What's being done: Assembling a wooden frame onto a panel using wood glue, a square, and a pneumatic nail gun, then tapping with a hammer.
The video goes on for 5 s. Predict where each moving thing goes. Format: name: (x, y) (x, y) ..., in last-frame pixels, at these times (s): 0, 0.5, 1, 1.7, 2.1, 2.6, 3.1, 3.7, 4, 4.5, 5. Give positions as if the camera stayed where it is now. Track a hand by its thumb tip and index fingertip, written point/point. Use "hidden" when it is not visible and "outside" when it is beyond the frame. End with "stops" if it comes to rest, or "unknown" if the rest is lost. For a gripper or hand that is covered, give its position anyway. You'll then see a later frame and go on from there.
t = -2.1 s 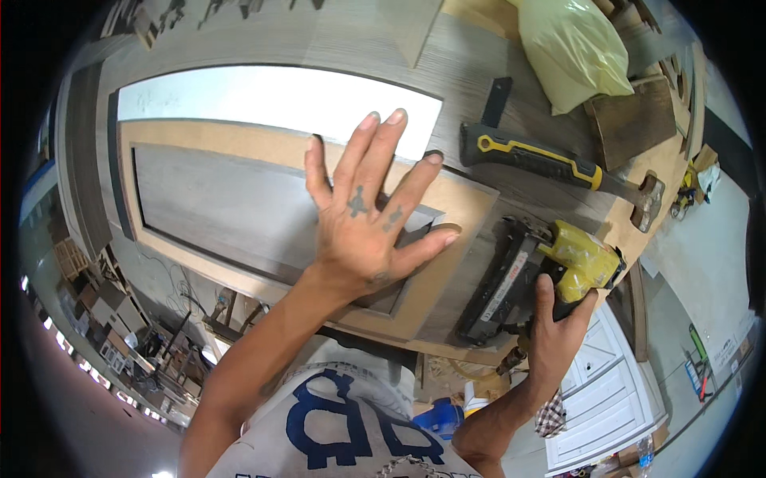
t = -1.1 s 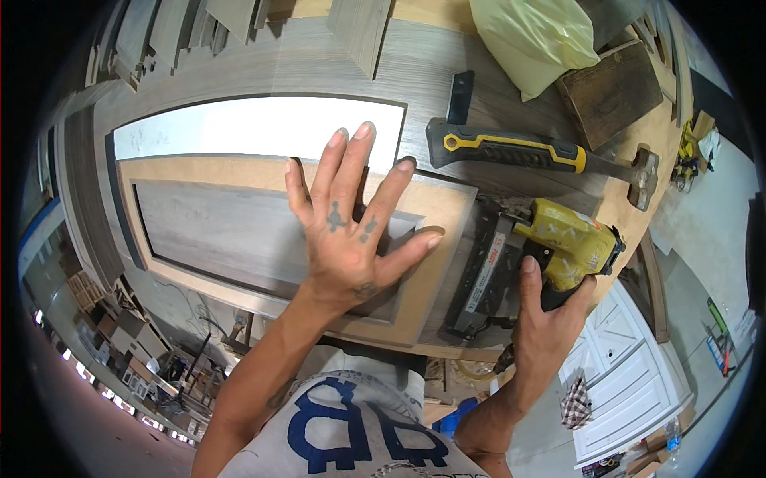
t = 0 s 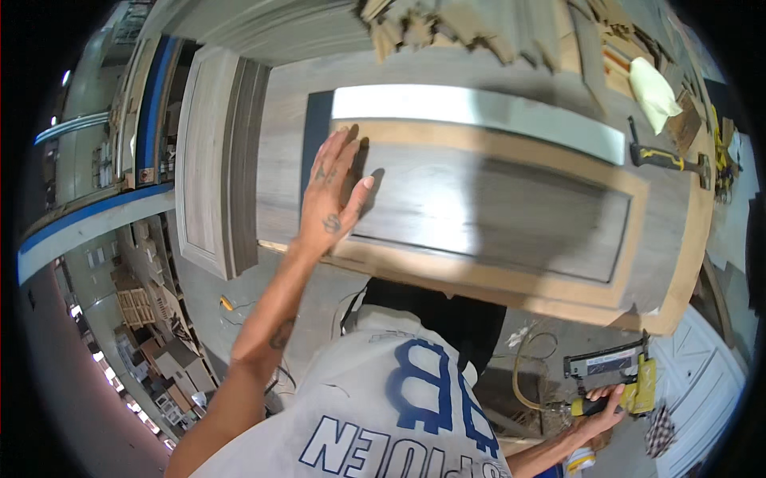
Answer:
yellow pneumatic nail gun: (622, 376) (409, 343) (410, 350) (402, 352) (395, 353) (362, 313) (358, 306) (360, 309) (359, 309) (359, 308) (360, 349)
left hand: (379, 186)/(366, 146) (325, 254)/(329, 163) (378, 272)/(388, 180) (394, 270)/(414, 193) (397, 267)/(418, 189) (390, 254)/(414, 176) unknown
right hand: (621, 385)/(608, 393) (408, 349)/(411, 351) (402, 354)/(413, 348) (394, 356)/(397, 352) (383, 355)/(402, 348) (349, 315)/(359, 301) (343, 304)/(346, 300) (343, 306)/(348, 301) (343, 305)/(347, 301) (343, 305)/(349, 299) (355, 340)/(354, 340)

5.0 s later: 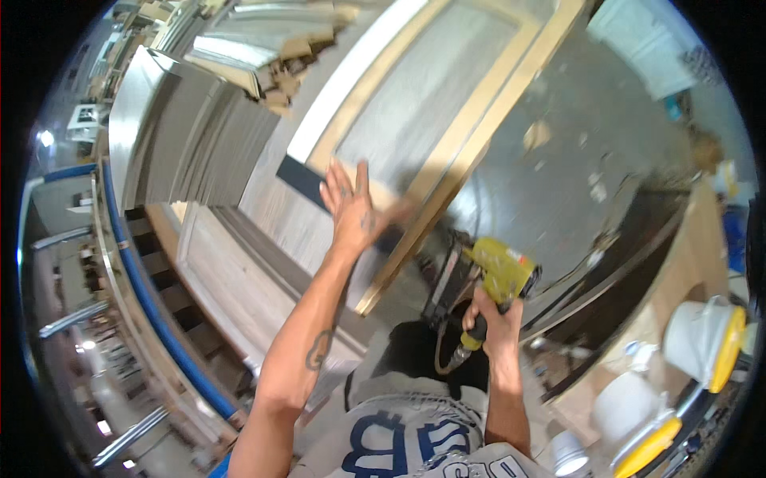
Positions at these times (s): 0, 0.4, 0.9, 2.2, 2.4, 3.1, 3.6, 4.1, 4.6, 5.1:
yellow pneumatic nail gun: (485, 281) (668, 138) outside outside stops
panel with tan wooden frame: (425, 90) (425, 90) (425, 90) (449, 92) (457, 104) (461, 101) (450, 103) (439, 102) stops
left hand: (407, 209)/(360, 162) (417, 212)/(368, 169) (397, 205)/(359, 209) (426, 198)/(410, 220) (422, 226)/(417, 241) (435, 247)/(436, 240) (425, 241)/(432, 236) (420, 231)/(418, 231) (439, 247)/(439, 244) (441, 261)/(444, 256)
right hand: (479, 289)/(480, 294) (659, 153)/(666, 154) outside (520, 26)/(509, 4) (519, 34)/(514, 16) (556, 42)/(564, 48) (548, 40)/(554, 45) (539, 44)/(543, 45) outside outside

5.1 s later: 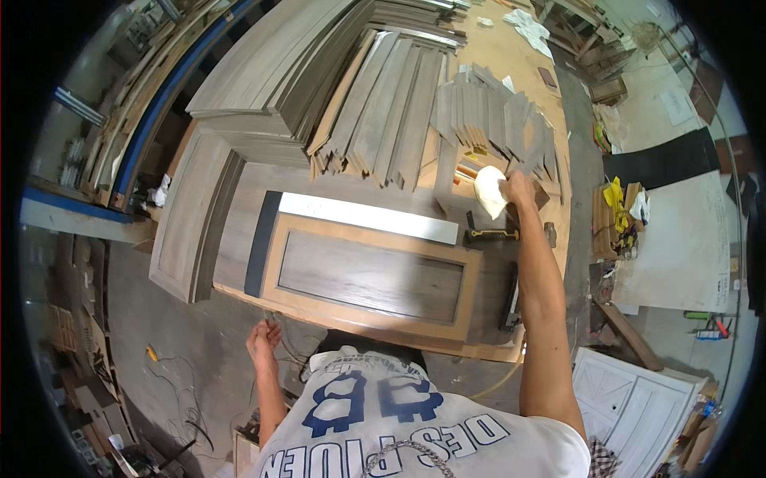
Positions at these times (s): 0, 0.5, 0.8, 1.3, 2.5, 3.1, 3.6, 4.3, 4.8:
plastic bag of glue: (491, 189) (528, 164) (448, 234) (262, 273) (268, 270) (272, 251) (275, 232) (283, 204) (297, 200)
left hand: (261, 323)/(268, 323) (241, 305)/(251, 301) (247, 316)/(256, 312) (244, 235)/(239, 226) (246, 231)/(240, 219) (245, 235)/(239, 225) stops
right hand: (500, 180)/(508, 179) (580, 174)/(573, 162) (510, 198)/(454, 174) (310, 249)/(280, 231) (280, 257)/(294, 241) (284, 239)/(297, 223) (287, 222)/(300, 207) (296, 187)/(303, 175) (312, 187)/(321, 174)

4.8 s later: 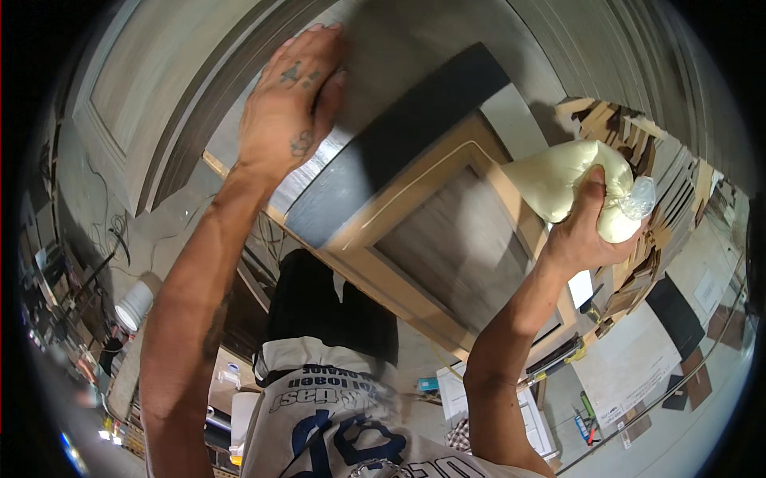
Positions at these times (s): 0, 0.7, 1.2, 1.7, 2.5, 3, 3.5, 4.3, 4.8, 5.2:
plastic bag of glue: (577, 182) (590, 252) (591, 286) (592, 317) (588, 347) (575, 359) (550, 377) (524, 388) (518, 383) (505, 371)
left hand: (338, 76)/(347, 40) (331, 71)/(337, 39) (322, 67)/(334, 34) (312, 65)/(323, 29) (305, 63)/(314, 23) (303, 58)/(312, 18) (306, 58)/(319, 15) (310, 51)/(320, 12) (326, 60)/(337, 21) (330, 64)/(343, 28)
right hand: (593, 169)/(621, 175) (597, 243)/(617, 255) (598, 282)/(612, 294) (599, 316)/(610, 322) (595, 344)/(600, 354) (582, 356)/(584, 365) (556, 375)/(558, 382) (527, 384)/(534, 393) (524, 380)/(533, 388) (518, 369)/(527, 378)

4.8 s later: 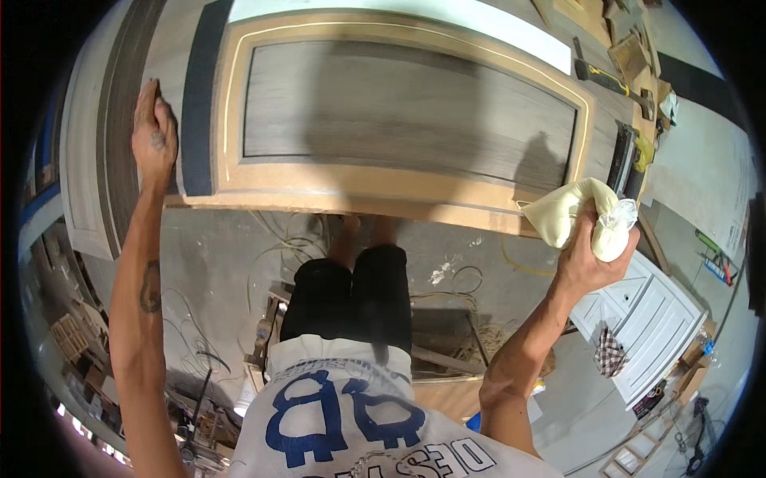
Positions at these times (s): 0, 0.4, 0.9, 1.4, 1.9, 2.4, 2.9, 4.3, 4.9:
plastic bag of glue: (580, 213) (529, 194) (441, 148) (321, 118) (277, 103) (293, 87) (513, 156) (599, 37) (599, 37)
left hand: (162, 100)/(157, 81) (165, 99)/(159, 80) (168, 98)/(163, 81) (181, 88)/(173, 73) (187, 88)/(175, 70) (182, 93)/(169, 72) (184, 99)/(176, 78) outside unknown
right hand: (585, 205)/(607, 208) (541, 179)/(566, 183) (443, 131)/(466, 118) (294, 102)/(309, 71) (246, 100)/(257, 74) (274, 76)/(282, 55) (568, 134)/(519, 96) (582, 119)/(553, 111) unknown

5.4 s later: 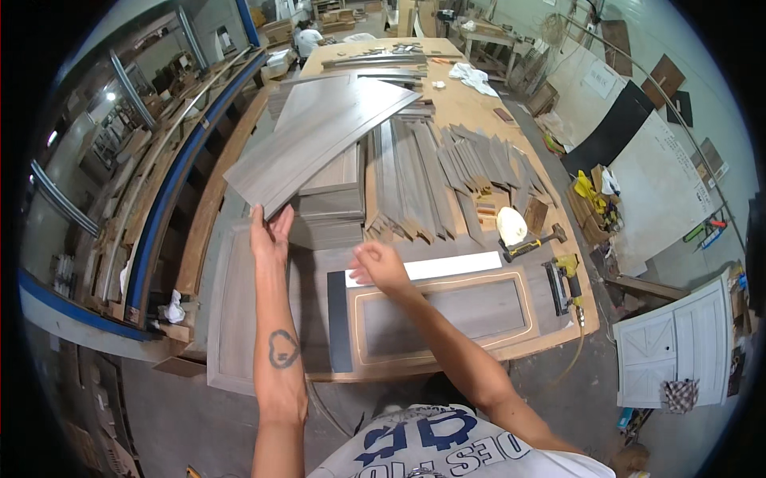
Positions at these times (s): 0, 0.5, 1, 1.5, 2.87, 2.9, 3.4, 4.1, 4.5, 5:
grey wood-grain panel: (317, 137) (311, 208) (449, 342) (443, 323) stops
left hand: (258, 203)/(263, 202) (235, 344)/(235, 331) (349, 394)/(358, 392) (347, 359)/(356, 359) (360, 367)/(372, 375) (361, 364)/(373, 373) (360, 379)/(350, 376) (353, 381)/(344, 380) (358, 376)/(339, 374) (363, 367)/(349, 366)
right hand: (359, 245)/(357, 250) (448, 270)/(431, 272) (574, 324)/(561, 312) (554, 307)/(550, 297) (537, 309)/(540, 302) (539, 310)/(542, 304) (531, 311)/(540, 299) (532, 305)/(536, 294) (534, 307)/(540, 295) (542, 317)/(548, 308)

